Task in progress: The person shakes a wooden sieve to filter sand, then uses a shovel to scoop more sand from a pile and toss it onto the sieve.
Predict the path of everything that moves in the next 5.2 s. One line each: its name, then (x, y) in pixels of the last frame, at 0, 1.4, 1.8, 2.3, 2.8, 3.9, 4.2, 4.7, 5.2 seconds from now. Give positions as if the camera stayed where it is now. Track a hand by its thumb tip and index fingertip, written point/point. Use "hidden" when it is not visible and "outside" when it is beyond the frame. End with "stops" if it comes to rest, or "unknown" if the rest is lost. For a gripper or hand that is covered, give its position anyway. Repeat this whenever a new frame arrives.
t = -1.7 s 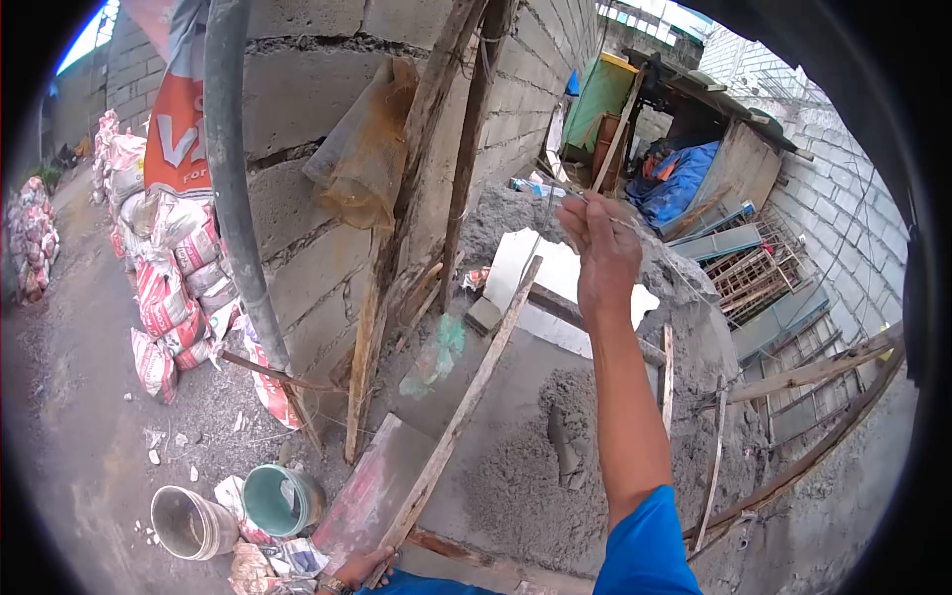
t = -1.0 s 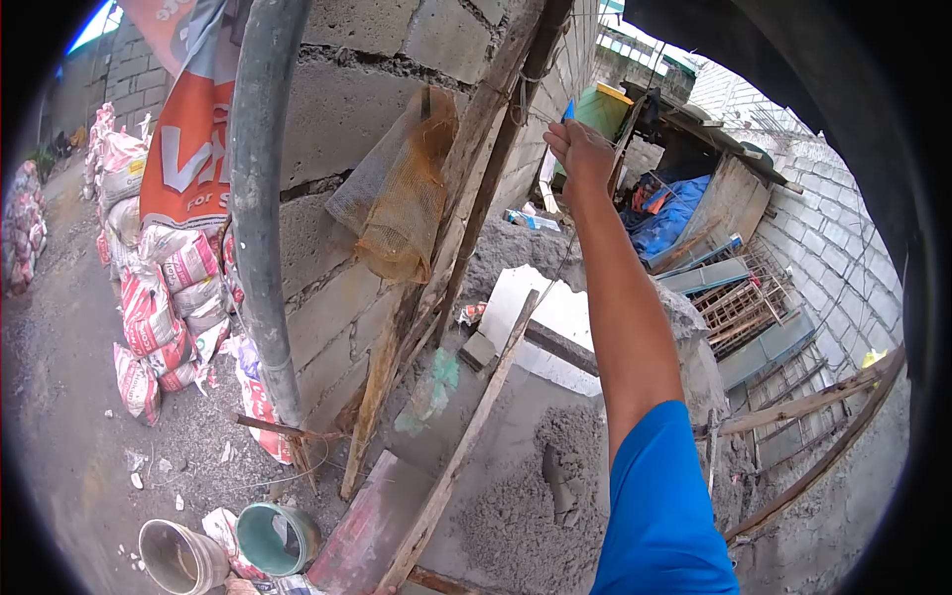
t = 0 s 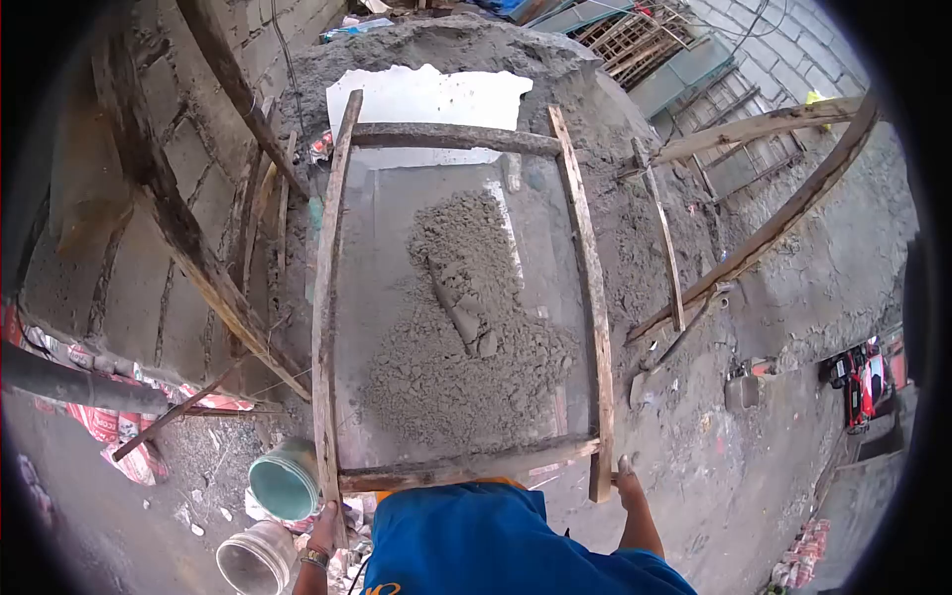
wooden-framed mesh sieve: (461, 305) (468, 284) (486, 269) (480, 316) (524, 241) (476, 333) (481, 284) (478, 332) (511, 257)
left hand: (329, 498)/(346, 507) (349, 493)/(370, 504) (349, 449)/(368, 472) (355, 524)/(372, 531) (348, 367)/(361, 394) (360, 525)/(377, 532) (355, 456)/(374, 474) (362, 524)/(378, 531) (349, 388)/(360, 414)
right hand: (622, 454)/(616, 461) (617, 428)/(622, 429) (631, 399)/(633, 399) (621, 469)/(624, 465) (654, 329)/(658, 337) (613, 470)/(612, 466) (608, 415)/(610, 421) (615, 467)/(615, 464) (643, 338)/(648, 351)

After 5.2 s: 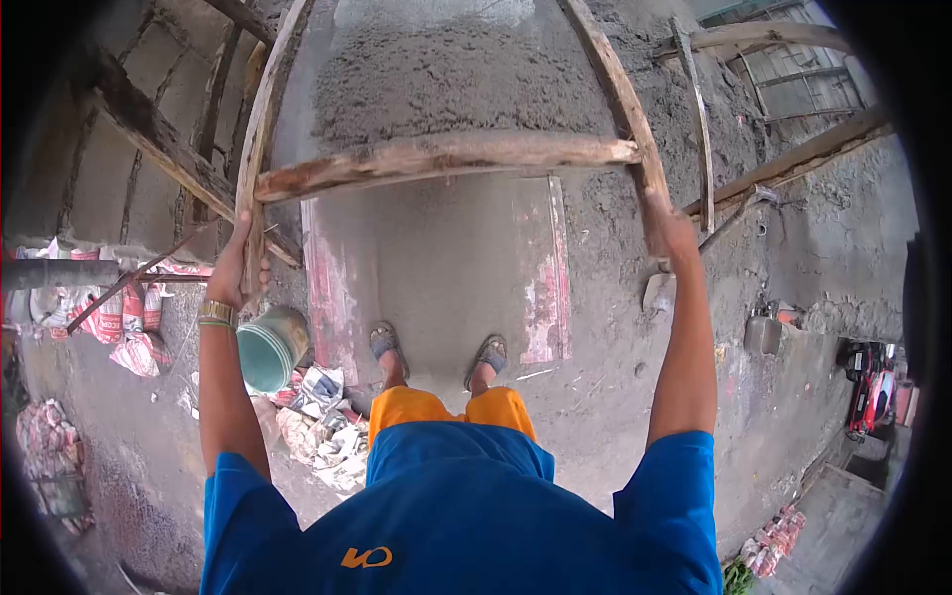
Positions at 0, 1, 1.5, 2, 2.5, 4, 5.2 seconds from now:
wooden-framed mesh sieve: (443, 59) hidden hidden (457, 162) (456, 36) (436, 118) (442, 70)

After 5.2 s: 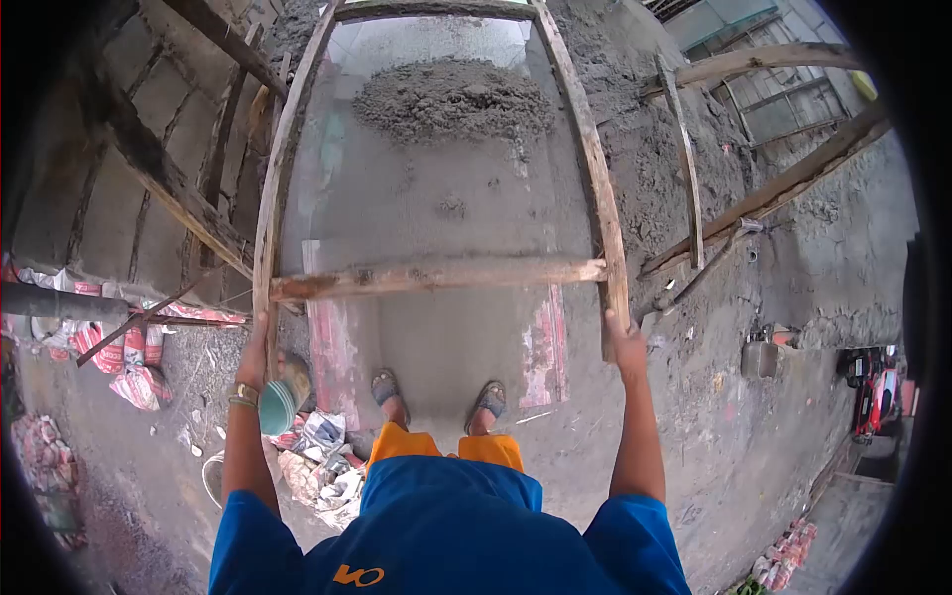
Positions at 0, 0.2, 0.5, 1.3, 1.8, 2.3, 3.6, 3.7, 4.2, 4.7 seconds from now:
wooden-framed mesh sieve: (440, 134) (437, 232) (438, 160) (434, 189) (438, 159) (436, 129) (429, 174) (432, 221) (434, 121) (431, 241)
left hand: (261, 316)/(279, 340) (288, 444)/(307, 456) (280, 356)/(298, 378) (286, 391)/(306, 409) (279, 361)/(297, 381) (275, 296)/(292, 327) (279, 366)/(297, 385) (289, 430)/(307, 442) (263, 250)/(280, 284) (289, 455)/(307, 464)
right hand: (610, 316)/(619, 325) (579, 434)/(583, 428) (594, 343)/(600, 352) (584, 375)/(588, 378) (591, 359)/(599, 360) (605, 292)/(618, 310) (585, 364)/(590, 364) (575, 423)/(579, 419) (617, 253)/(629, 277) (570, 442)/(574, 438)

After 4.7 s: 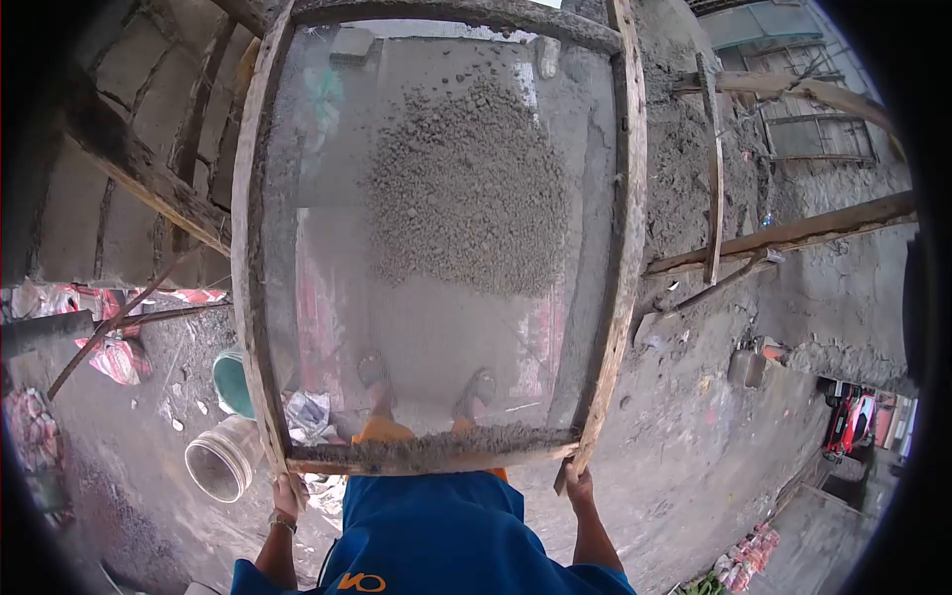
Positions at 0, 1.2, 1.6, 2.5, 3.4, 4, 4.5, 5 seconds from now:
wooden-framed mesh sieve: (439, 231) (447, 205) (461, 106) (460, 89) (455, 151) (432, 245) (444, 82) (448, 240)
left hand: (278, 463)/(296, 469) (279, 418)/(298, 429) (227, 216)/(246, 256) (218, 240)/(240, 283) (249, 295)/(269, 324) (275, 474)/(294, 476) (207, 256)/(238, 266) (281, 468)/(297, 468)
right hand: (569, 458)/(572, 452) (575, 417)/(574, 417) (673, 248)/(669, 276) (667, 262)/(669, 287) (631, 315)/(637, 331) (563, 461)/(565, 455) (646, 278)/(648, 294) (568, 471)/(572, 463)

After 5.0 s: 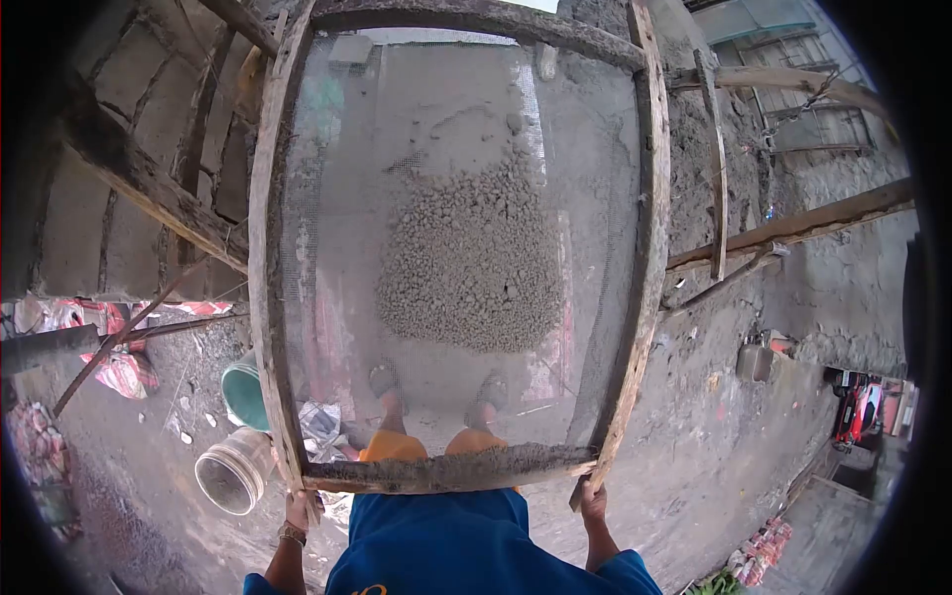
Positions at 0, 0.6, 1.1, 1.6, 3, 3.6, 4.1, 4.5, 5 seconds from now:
wooden-framed mesh sieve: (458, 245) (431, 149) (429, 235) (473, 210) (459, 273) (471, 251) (477, 248) (467, 291) (510, 266)
left hand: (296, 480)/(312, 480) (224, 291)/(245, 323) (269, 450)/(287, 457) (291, 422)/(315, 438) (318, 494)/(339, 499) (317, 474)/(338, 481) (317, 455)/(340, 466) (332, 513)/(355, 516) (330, 493)/(354, 500)
right hand: (585, 472)/(589, 464) (641, 322)/(643, 333) (563, 458)/(564, 453) (622, 400)/(620, 404) (600, 455)/(601, 448) (611, 438)/(614, 432) (618, 412)/(619, 411) (604, 462)/(607, 452) (643, 421)/(646, 418)

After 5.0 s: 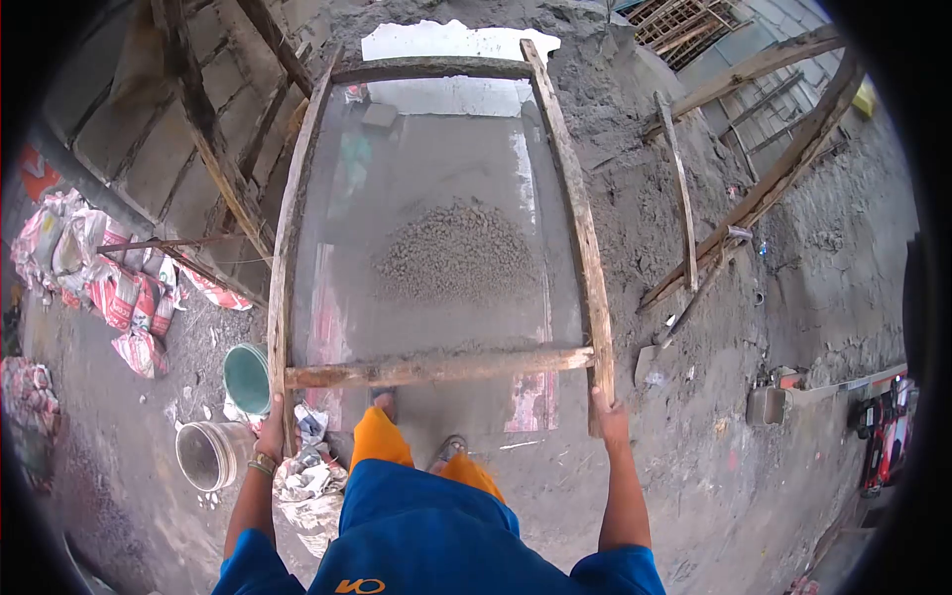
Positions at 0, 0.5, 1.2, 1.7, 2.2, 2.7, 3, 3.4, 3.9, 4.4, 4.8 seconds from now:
wooden-framed mesh sieve: (439, 208) (441, 240) outside (407, 68) (435, 133) (388, 136) (377, 142) (374, 132) (415, 153) (479, 179) (494, 181)
thin metal wire: hidden hidden outside outside outside hidden (178, 15) (425, 120) (443, 222) (530, 206) hidden
left hand: (274, 391)/(294, 418) (292, 450)/(309, 457) (265, 87)/(271, 104) (279, 233)/(290, 252) (301, 292)/(315, 313) (268, 295)/(283, 315) (270, 301)/(285, 312) (256, 280)/(269, 301) (265, 283)/(284, 302) (300, 308)/(316, 334) (292, 292)/(296, 299)
right hand: (596, 389)/(607, 399) (594, 429)/(589, 428) (558, 65)/(573, 77) (571, 197)/(591, 185) outside unknown

